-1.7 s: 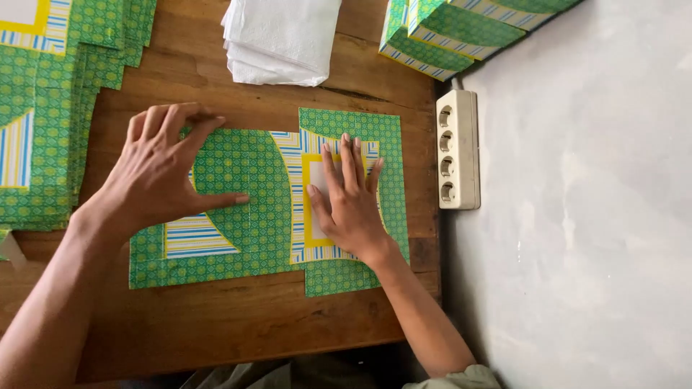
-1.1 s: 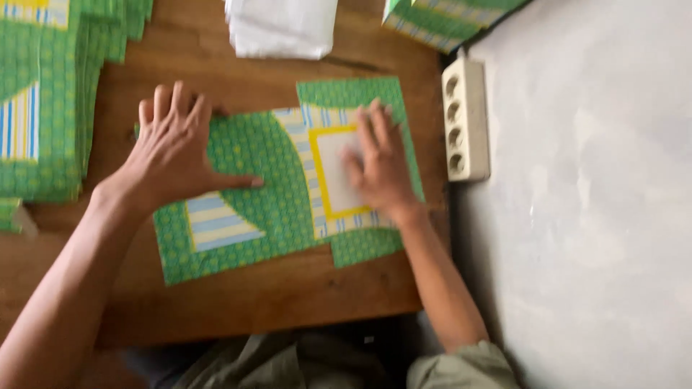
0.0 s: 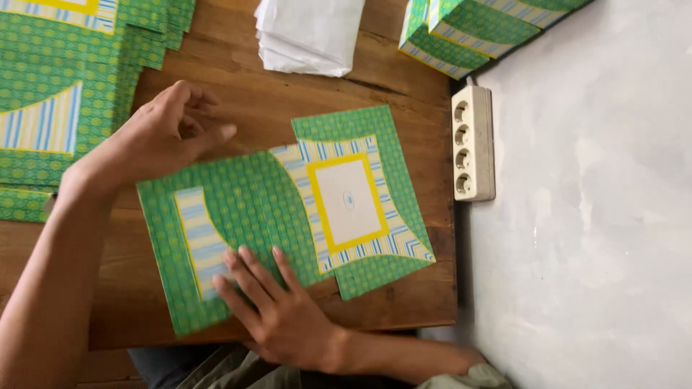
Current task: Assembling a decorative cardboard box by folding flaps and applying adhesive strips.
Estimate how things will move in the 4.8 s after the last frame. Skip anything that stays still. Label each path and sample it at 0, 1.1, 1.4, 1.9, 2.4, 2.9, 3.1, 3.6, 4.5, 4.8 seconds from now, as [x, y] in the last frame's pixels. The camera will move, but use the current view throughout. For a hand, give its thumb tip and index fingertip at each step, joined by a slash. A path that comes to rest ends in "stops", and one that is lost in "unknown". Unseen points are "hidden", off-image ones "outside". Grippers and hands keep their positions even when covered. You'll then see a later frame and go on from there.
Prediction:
green patterned cardboard box blank: [292, 216] [313, 199] [304, 202] [310, 196] [317, 195] [317, 197] [319, 196] [311, 192] [294, 196] [280, 217]
left hand: [231, 133]/[214, 110] [215, 113]/[217, 107] [300, 200]/[298, 156] [319, 242]/[326, 171] [306, 191]/[283, 123] [301, 181]/[270, 114] [312, 220]/[304, 157] [325, 201]/[309, 159] [374, 268]/[399, 212] [373, 277]/[386, 217]
right hand: [242, 324]/[218, 277] [448, 214]/[448, 195] [452, 255]/[473, 234] [353, 221]/[365, 186] [394, 225]/[413, 193] [355, 215]/[368, 183] [324, 211]/[343, 171] [429, 237]/[433, 217] [391, 253]/[387, 230] [386, 266]/[381, 239]

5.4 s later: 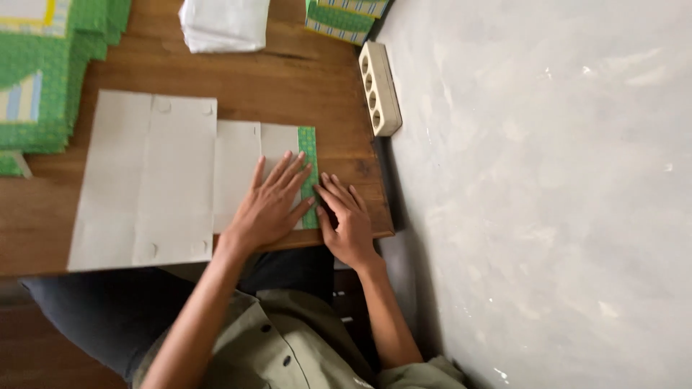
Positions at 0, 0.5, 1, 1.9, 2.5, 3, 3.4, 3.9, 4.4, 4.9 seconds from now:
left hand: [315, 201]/[311, 166] [314, 202]/[308, 167] [312, 203]/[307, 167] [309, 200]/[307, 167] [308, 198]/[306, 165] [308, 198]/[306, 165] [310, 198]/[307, 166] [309, 199]/[306, 167] [282, 174]/[272, 143] [290, 274]/[296, 267]
right hand: [317, 207]/[313, 182] [317, 185]/[321, 155] [311, 153]/[323, 127] [311, 161]/[319, 134] [312, 176]/[320, 147] [312, 188]/[319, 158] [311, 144]/[320, 118] [313, 197]/[320, 165] [328, 184]/[290, 170] [340, 165]/[322, 166]

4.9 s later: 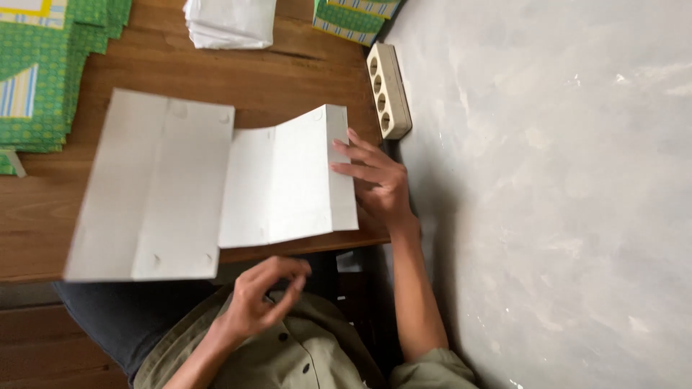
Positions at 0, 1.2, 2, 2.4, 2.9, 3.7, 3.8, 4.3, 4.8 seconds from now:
green patterned cardboard box blank: [222, 184] [225, 165] [220, 169] stops
left hand: [300, 280]/[305, 272] [327, 210]/[319, 167] stops
right hand: [352, 166]/[333, 167] [356, 158]/[349, 155] [328, 201]/[338, 172] [325, 151]/[337, 125] [327, 171]/[336, 143] [325, 152]/[337, 126] [324, 147]/[337, 122] [326, 198]/[336, 165] [325, 178]/[335, 149]

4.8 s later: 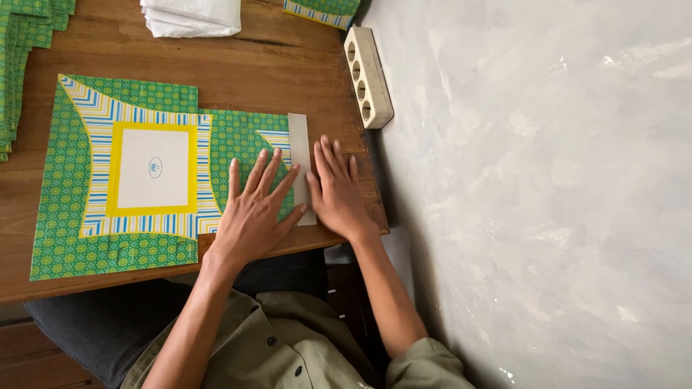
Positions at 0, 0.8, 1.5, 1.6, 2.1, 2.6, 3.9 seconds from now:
green patterned cardboard box blank: [192, 171] [192, 171] [189, 171] [201, 173] [184, 199] [214, 100] [220, 113]
left hand: [309, 207]/[299, 169] [309, 206]/[289, 161] [280, 243]/[272, 216] [296, 307]/[310, 295] [229, 262]/[218, 240] [289, 166]/[245, 99] [282, 218]/[260, 173]
right hand: [307, 175]/[315, 143] [309, 186]/[315, 152] [330, 169]/[311, 166] [330, 172]/[323, 155] [327, 188]/[319, 177] [258, 211]/[252, 207] [294, 214]/[287, 184]

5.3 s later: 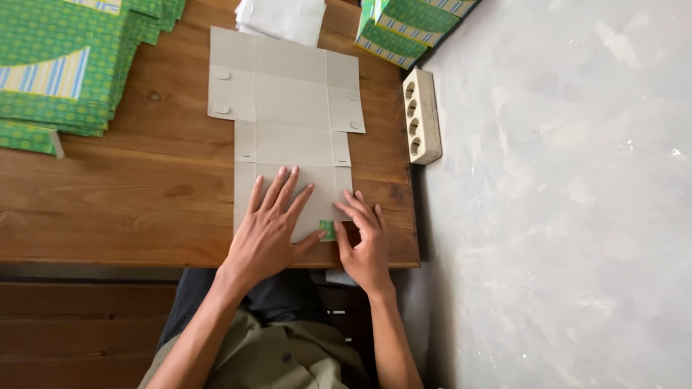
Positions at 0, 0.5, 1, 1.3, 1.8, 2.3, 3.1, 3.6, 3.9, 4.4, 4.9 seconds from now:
left hand: [325, 233]/[312, 187] [324, 234]/[311, 188] [256, 261]/[229, 235] [254, 259]/[237, 232] [256, 237]/[255, 223] [258, 223]/[265, 186] [258, 232]/[262, 193] [262, 255]/[261, 194] [260, 238]/[260, 193] [260, 240]/[262, 193] [253, 227]/[263, 216]
right hand: [335, 223]/[334, 203] [334, 229]/[329, 208] [333, 231]/[313, 202] [282, 227]/[275, 198] [262, 232]/[271, 199] [261, 232]/[269, 198] [262, 231]/[268, 197] [263, 230]/[269, 197] [268, 229]/[269, 197] [270, 231]/[272, 200] [349, 241]/[325, 226]

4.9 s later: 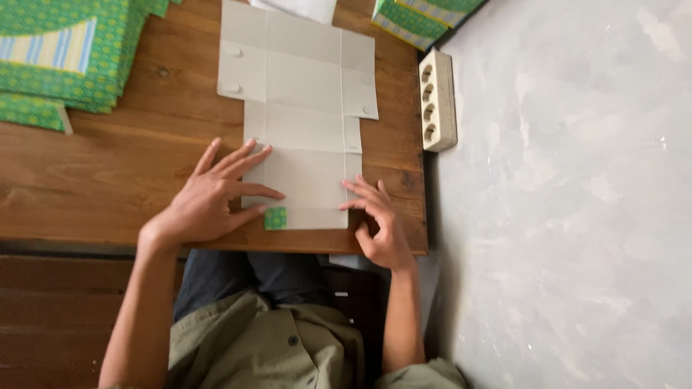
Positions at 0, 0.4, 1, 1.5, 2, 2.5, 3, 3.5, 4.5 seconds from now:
green patterned cardboard box blank: [303, 111] [309, 118] [316, 115] [317, 112] [315, 113] [313, 113] stops
left hand: [266, 210]/[276, 199] [271, 227]/[263, 218] [279, 211]/[276, 198] [345, 228]/[338, 179] [348, 232]/[353, 194] [349, 230]/[346, 189] [348, 231]/[346, 189] [348, 230]/[346, 188] [310, 227]/[297, 151]
right hand: [361, 227]/[338, 211] [353, 224]/[361, 218] [344, 217]/[355, 214] [344, 211]/[349, 209] [352, 206]/[355, 202] [349, 187]/[355, 182] [351, 206]/[353, 179] [352, 194]/[356, 172] [318, 192]/[321, 166]

